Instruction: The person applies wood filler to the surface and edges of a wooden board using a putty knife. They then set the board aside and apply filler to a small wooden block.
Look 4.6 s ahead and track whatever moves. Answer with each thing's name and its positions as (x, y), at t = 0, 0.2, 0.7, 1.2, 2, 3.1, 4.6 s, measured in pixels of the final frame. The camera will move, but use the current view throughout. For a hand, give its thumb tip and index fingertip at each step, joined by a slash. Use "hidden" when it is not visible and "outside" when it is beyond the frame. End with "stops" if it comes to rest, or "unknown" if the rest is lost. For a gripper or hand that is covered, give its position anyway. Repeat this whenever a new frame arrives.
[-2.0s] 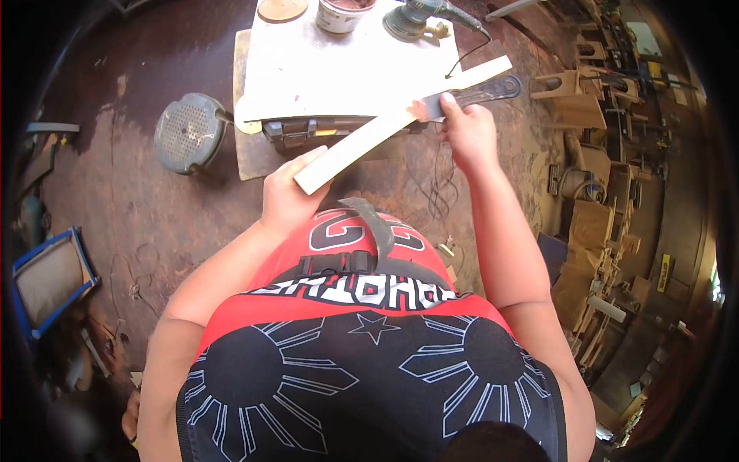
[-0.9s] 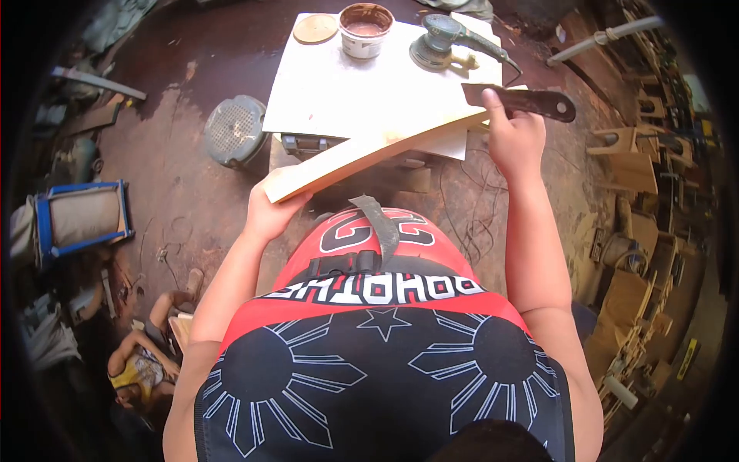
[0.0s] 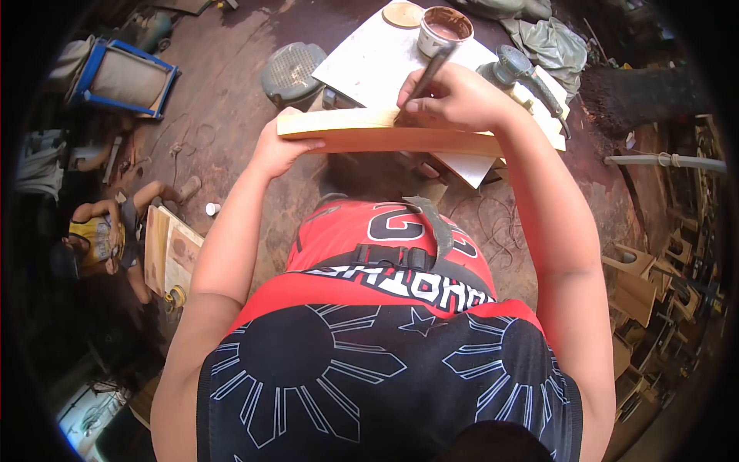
light wooden board: (410, 135) (407, 137) (406, 136) (412, 134) (412, 131) (419, 133) (506, 157)
black-handled putty knife: (427, 79) (424, 103) (442, 121) (460, 176) (476, 99) (389, 163) (590, 256)
left hand: (321, 143)/(311, 126) (319, 147)/(310, 129) (322, 148)/(310, 132) (322, 153)/(312, 137) (325, 150)/(313, 135) (322, 150)/(313, 134) (424, 158)/(432, 109)
right hand: (413, 109)/(407, 103) (408, 133)/(407, 125) (411, 130)/(405, 118) (442, 167)/(428, 152) (432, 106)/(431, 105) (358, 172)/(349, 164) (590, 239)/(599, 196)

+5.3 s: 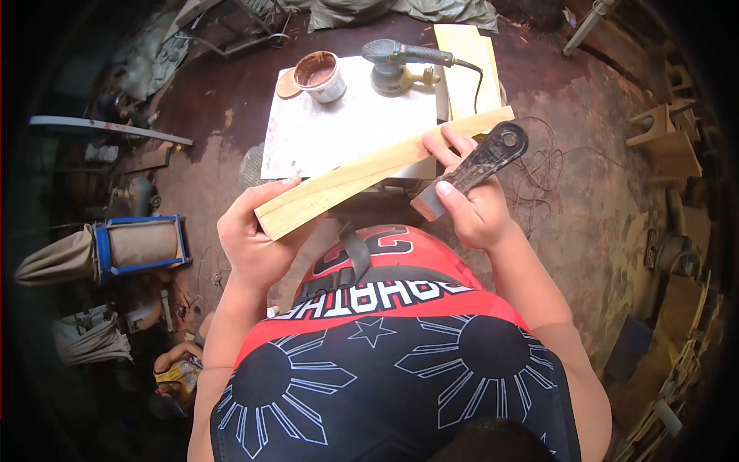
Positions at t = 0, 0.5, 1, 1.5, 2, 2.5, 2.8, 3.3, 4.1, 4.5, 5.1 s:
light wooden board: (387, 163) (385, 162) (384, 162) (382, 158) (388, 169) (378, 148) (253, 154) (140, 225) (240, 194) (283, 204) (269, 174)
black-handled putty knife: (473, 169) (473, 157) (450, 180) (449, 156) (448, 180) (535, 134) (548, 223) (514, 247) (455, 238) (457, 238) (419, 195)
left hand: (316, 214)/(290, 184) (316, 218)/(291, 189) (314, 219)/(289, 193) (319, 220)/(293, 193) (320, 225)/(294, 200) (315, 198)/(284, 171) (139, 232)/(112, 210) (81, 255)/(70, 246) (182, 204)/(187, 210) (232, 237)/(241, 247) (233, 190)/(229, 194)
right hand: (443, 189)/(432, 180) (447, 181)/(439, 140) (423, 204)/(409, 166) (427, 185)/(418, 153) (425, 194)/(412, 163) (514, 154)/(523, 162) (534, 221)/(538, 236) (501, 251)/(505, 265) (430, 243)/(440, 262) (424, 250)/(439, 269) (392, 221)/(409, 246)

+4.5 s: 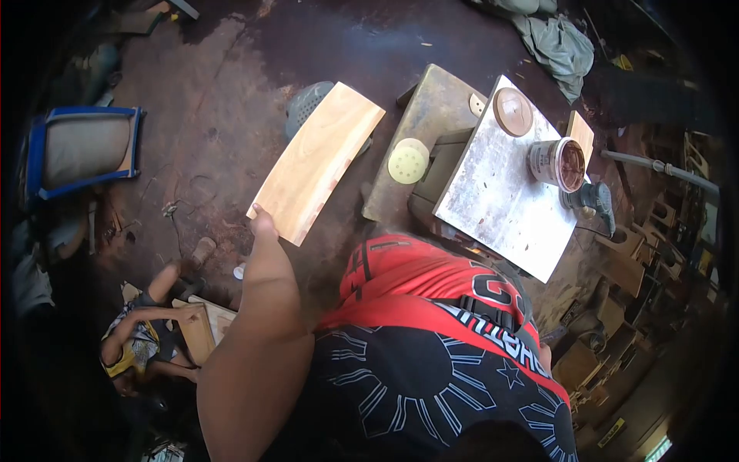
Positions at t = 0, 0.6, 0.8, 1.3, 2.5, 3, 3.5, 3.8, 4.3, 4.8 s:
light wooden board: (315, 161) (327, 125) (326, 127) (340, 120) stops
black-handled putty knife: (557, 344) (566, 327) (544, 334) (517, 365) (498, 393) (499, 386) (523, 372) (594, 311) (559, 320) (557, 323)
round filler tub lid: (513, 112) (513, 112) (513, 112) (513, 112) (513, 112) (513, 112) (513, 112) (523, 121) (586, 157) (564, 162)
left hand: (255, 199)/(260, 212) (302, 146)/(284, 144) (393, 141)/(376, 118) (535, 304)/(538, 281) (541, 220)/(538, 196) (553, 283)/(565, 264) (447, 148)/(427, 113) (529, 150)/(546, 108) (587, 185)/(605, 145) (573, 183)/(582, 149)
right hand: (532, 339)/(531, 349) (541, 329)/(538, 344) (530, 334)/(525, 343) (505, 364)/(498, 372) (487, 388)/(479, 393) (489, 381)/(482, 385) (514, 364)/(509, 367) (588, 304)/(592, 298) (554, 314)/(554, 309) (553, 316)/(554, 312)

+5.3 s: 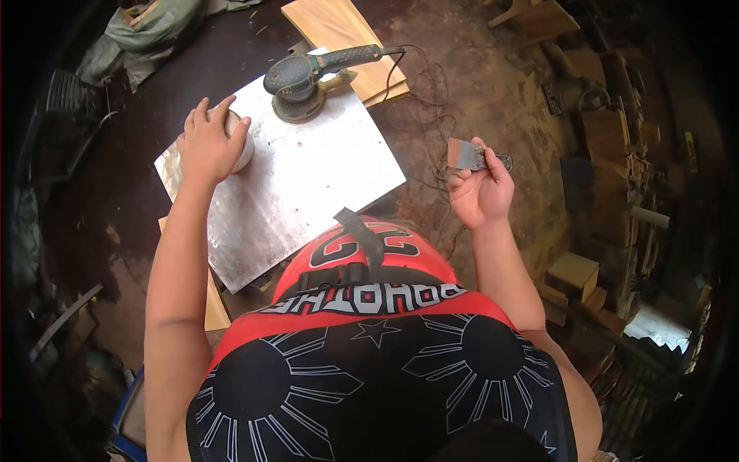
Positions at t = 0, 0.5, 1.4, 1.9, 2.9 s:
black-handled putty knife: (478, 157) (454, 180) (434, 139) (387, 131) (428, 191)
round filler tub lid: (229, 136) (227, 131) (225, 131) (219, 148) (219, 148)
left hand: (244, 121)/(228, 98) (245, 122)/(228, 107) (243, 117)/(224, 100) (192, 224)/(172, 237) (252, 180)/(194, 152)
right hand: (489, 154)/(476, 140) (435, 185)/(433, 173) (425, 134)/(422, 124) (385, 137)/(384, 128) (423, 192)/(421, 180)

